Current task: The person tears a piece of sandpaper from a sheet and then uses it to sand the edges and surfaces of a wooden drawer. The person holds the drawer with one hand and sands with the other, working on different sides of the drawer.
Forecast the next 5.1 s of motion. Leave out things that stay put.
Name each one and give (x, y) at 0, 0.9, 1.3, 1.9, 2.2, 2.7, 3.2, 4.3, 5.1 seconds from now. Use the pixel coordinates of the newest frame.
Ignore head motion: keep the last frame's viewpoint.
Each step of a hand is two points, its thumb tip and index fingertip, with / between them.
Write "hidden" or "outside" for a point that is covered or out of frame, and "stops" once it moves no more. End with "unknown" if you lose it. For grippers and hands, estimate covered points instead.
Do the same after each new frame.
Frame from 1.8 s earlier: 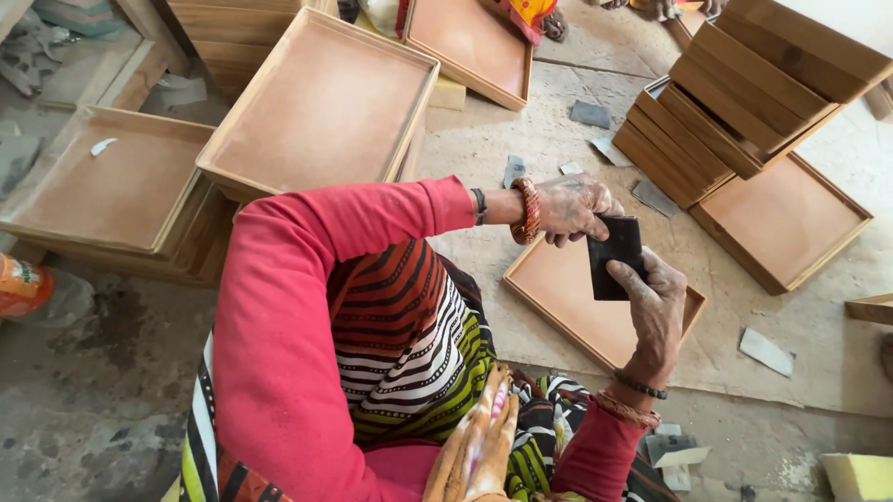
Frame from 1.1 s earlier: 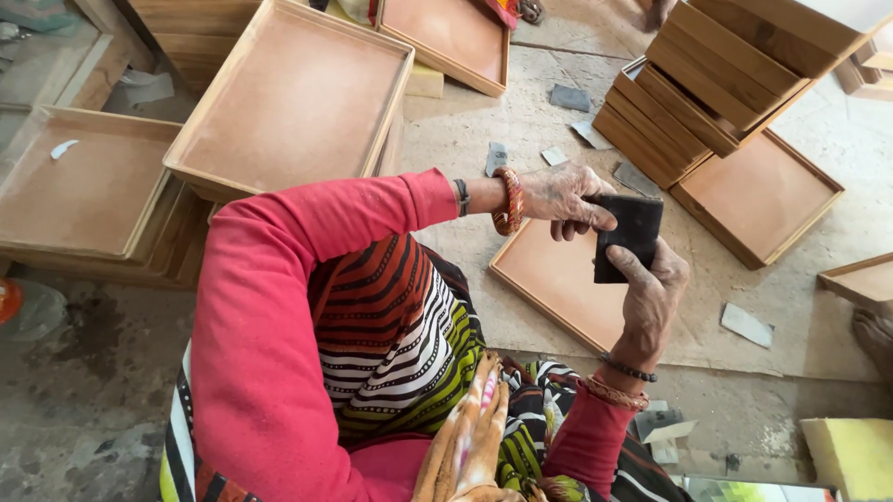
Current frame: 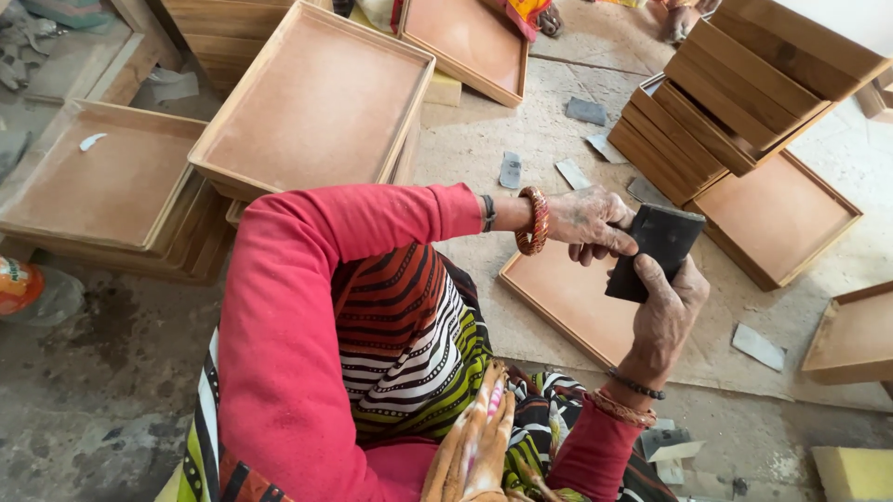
black sandpaper sanding block: (656, 251) (653, 249) (655, 250) (649, 253) (648, 259) (633, 242) (818, 412) (667, 418) (656, 360)
shallow wooden drawer: (592, 293) (592, 293) (592, 293) (592, 293) (592, 293) (592, 293) (592, 293) (576, 300) (633, 257)
left hand: (635, 250)/(616, 248) (631, 266)/(604, 261) (631, 268)/(610, 259) (613, 272)/(593, 263) (618, 275)/(591, 267) (614, 191)/(605, 214) (597, 252)/(588, 244) (537, 270)/(525, 238) (665, 224)/(661, 192)
right hand: (647, 255)/(647, 242) (646, 253)/(645, 242) (648, 253)/(645, 243) (647, 259)/(643, 245) (653, 261)/(643, 249) (662, 257)/(659, 248) (871, 427)/(881, 420) (671, 404)/(673, 395) (652, 369)/(667, 339)

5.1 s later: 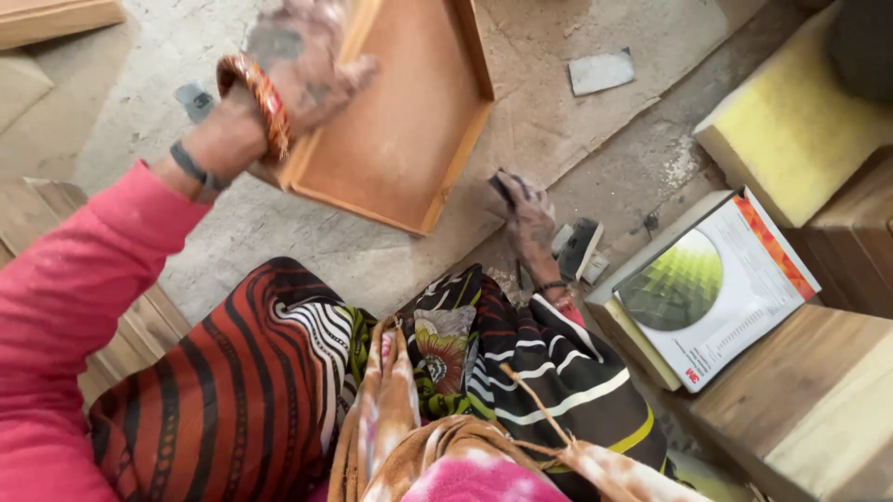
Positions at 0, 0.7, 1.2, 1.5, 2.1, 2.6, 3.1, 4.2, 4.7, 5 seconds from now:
black sandpaper sanding block: (505, 190) (454, 188) (490, 121) (453, 203) (468, 174) (447, 224) (450, 228) (479, 175) (461, 197) (448, 232)
shallow wooden drawer: (393, 112) (390, 102) (415, 113) (418, 111) (423, 109) (424, 125) (422, 134) stops
left hand: (373, 61)/(331, 14) (362, 74)/outside (393, 96)/outside (403, 108)/outside (404, 114)/outside (413, 103)/(397, 83) (399, 106)/(390, 99) (391, 113)/(388, 102) (384, 113)/(379, 102) (380, 106)/(375, 95)
right hand: (509, 198)/(499, 159) (455, 193)/(422, 160) (490, 119)/(460, 90) (452, 221)/(411, 197) (463, 179)/(428, 160) (445, 232)/(414, 194) (450, 228)/(414, 191) (458, 202)/(434, 158) (457, 212)/(421, 173) (440, 243)/(408, 205)

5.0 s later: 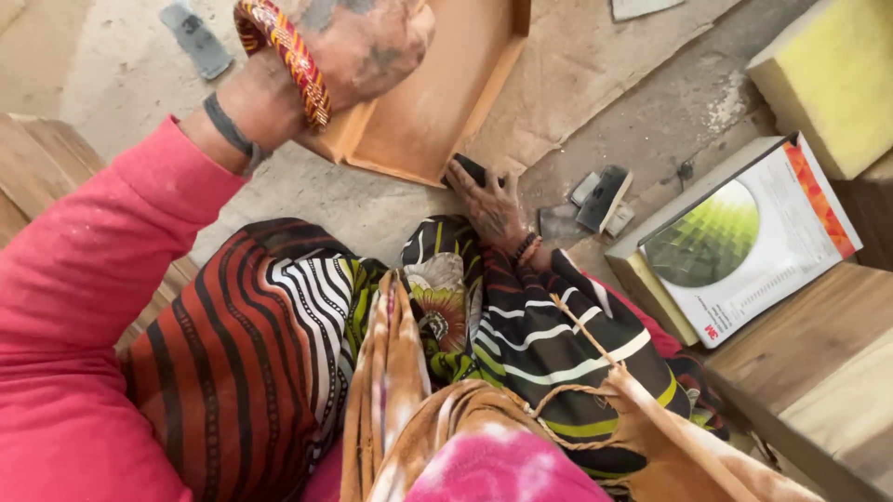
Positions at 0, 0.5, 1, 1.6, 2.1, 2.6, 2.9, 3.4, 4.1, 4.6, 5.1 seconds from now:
black sandpaper sanding block: (467, 172) (466, 173) (503, 117) (519, 145) (473, 191) (462, 183) (456, 182) (466, 181) (469, 166) (527, 60) (462, 182)
shallow wooden drawer: (434, 63) (434, 68) (439, 76) (459, 84) (462, 91) (464, 95) (461, 95) (463, 96) (465, 76) (460, 67) (465, 84)
left hand: (395, 22)/(390, 9) (413, 35)/(407, 23) (397, 39)/(385, 35) (430, 60)/(429, 52) (447, 73)/(447, 58) (450, 89)/(453, 70) (453, 83)/(456, 61) (433, 78)/(438, 51) (446, 71)/(444, 22) (440, 61)/outside (451, 67)/outside
right hand: (458, 184)/(425, 142) (459, 179)/(433, 133) (495, 127)/(462, 83) (511, 154)/(484, 102) (457, 185)/(464, 174) (433, 176)/(458, 156) (431, 167)/(445, 149) (437, 167)/(455, 163) (444, 153)/(456, 143) (503, 25)/(520, 29) (440, 163)/(455, 158)

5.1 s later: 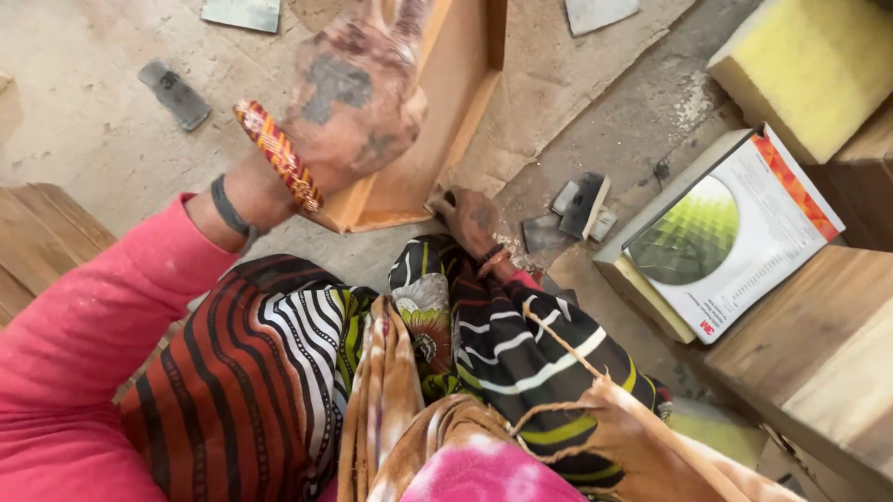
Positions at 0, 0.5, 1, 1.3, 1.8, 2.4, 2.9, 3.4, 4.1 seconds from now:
black sandpaper sanding block: (442, 199) (480, 128) (513, 193) (513, 128) (504, 83) (479, 146) (452, 205) (470, 167) (487, 139)
shallow wooden drawer: (427, 106) (434, 98) (432, 96) (433, 94) (427, 87) (422, 89) (420, 86) (429, 91) (424, 77)
left hand: (411, 92)/(404, 27) (417, 90)/(413, 20) (414, 78)/(409, 21) (407, 92)/(404, 7) (393, 79)/outside (401, 70)/outside (401, 54)/outside (407, 59)/(395, 13) (363, 252)/(252, 123)
right hand: (418, 182)/(433, 176) (425, 153)/(444, 144) (491, 160)/(504, 147) (505, 134)/(487, 89) (503, 84)/(473, 47) (466, 158)/(435, 123) (439, 207)/(410, 165) (454, 167)/(428, 115) (489, 128)/(457, 75)

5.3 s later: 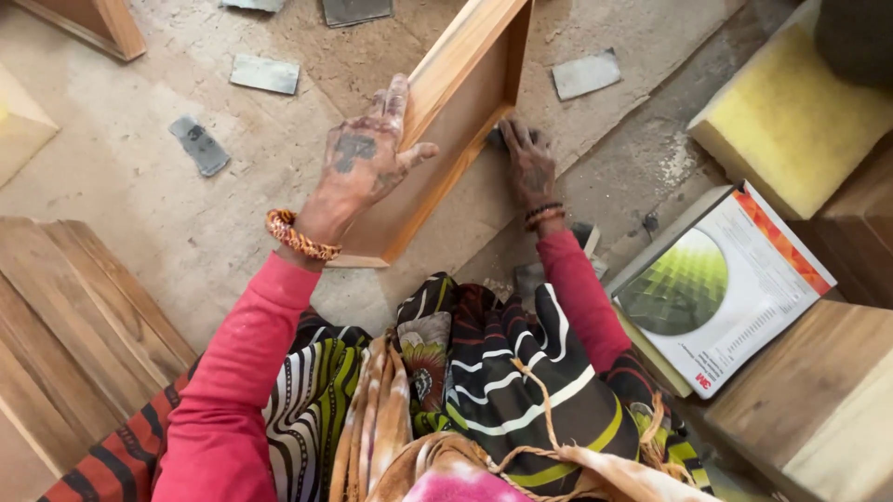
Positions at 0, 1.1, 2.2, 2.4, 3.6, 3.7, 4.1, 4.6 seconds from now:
black sandpaper sanding block: (508, 137) (507, 119) (462, 186) (506, 126) (445, 202) (421, 237) (494, 142) (420, 246)
left hand: (437, 149)/(395, 74) (419, 147)/(381, 72) (408, 146)/(372, 71) (409, 143)/(372, 66) (427, 149)/(391, 71) (429, 150)/(393, 71) (421, 148)/(387, 69) (426, 142)/(393, 64)
right hand: (512, 135)/(493, 89) (513, 123)/(490, 82) (469, 194)/(450, 159) (509, 133)/(492, 88) (458, 211)/(433, 189) (428, 248)/(401, 223) (499, 144)/(482, 114) (424, 252)/(395, 230)

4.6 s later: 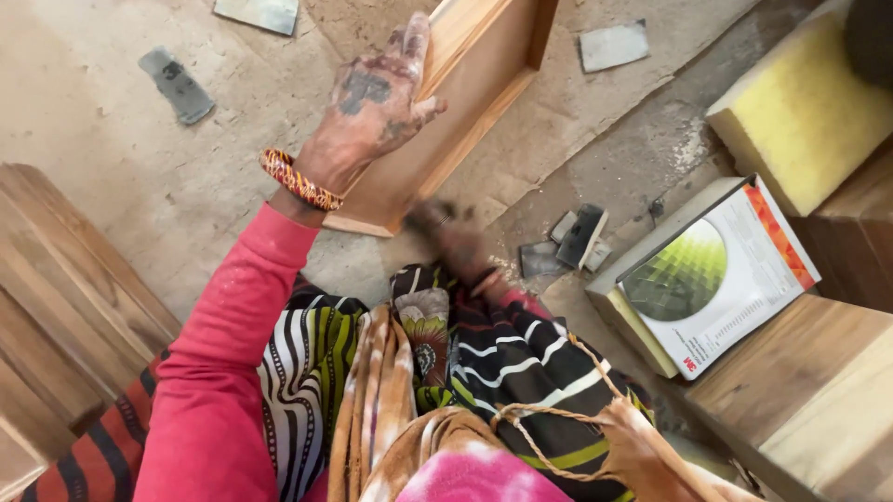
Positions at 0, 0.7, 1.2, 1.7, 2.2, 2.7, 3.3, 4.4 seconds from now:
black sandpaper sanding block: (423, 216) (492, 129) (448, 186) (419, 222) (429, 204) (483, 134) (473, 144) hidden
shallow wooden drawer: (440, 100) (437, 99) (435, 103) (438, 103) (442, 105) (441, 103) (440, 114) (477, 109)
left hand: (445, 107)/(417, 13) (448, 111)/(419, 20) (449, 109)/(420, 16) (451, 112)/(422, 21) (457, 114)/(431, 23) (454, 117)/(425, 21) (474, 116)/(445, 77) (505, 130)/(487, 72)
right hand: (426, 223)/(398, 197) (498, 143)/(484, 109) (453, 199)/(429, 170) (429, 226)/(397, 198) (445, 213)/(415, 183) (484, 150)/(467, 105) (475, 148)/(454, 115) (385, 213)/(405, 199)

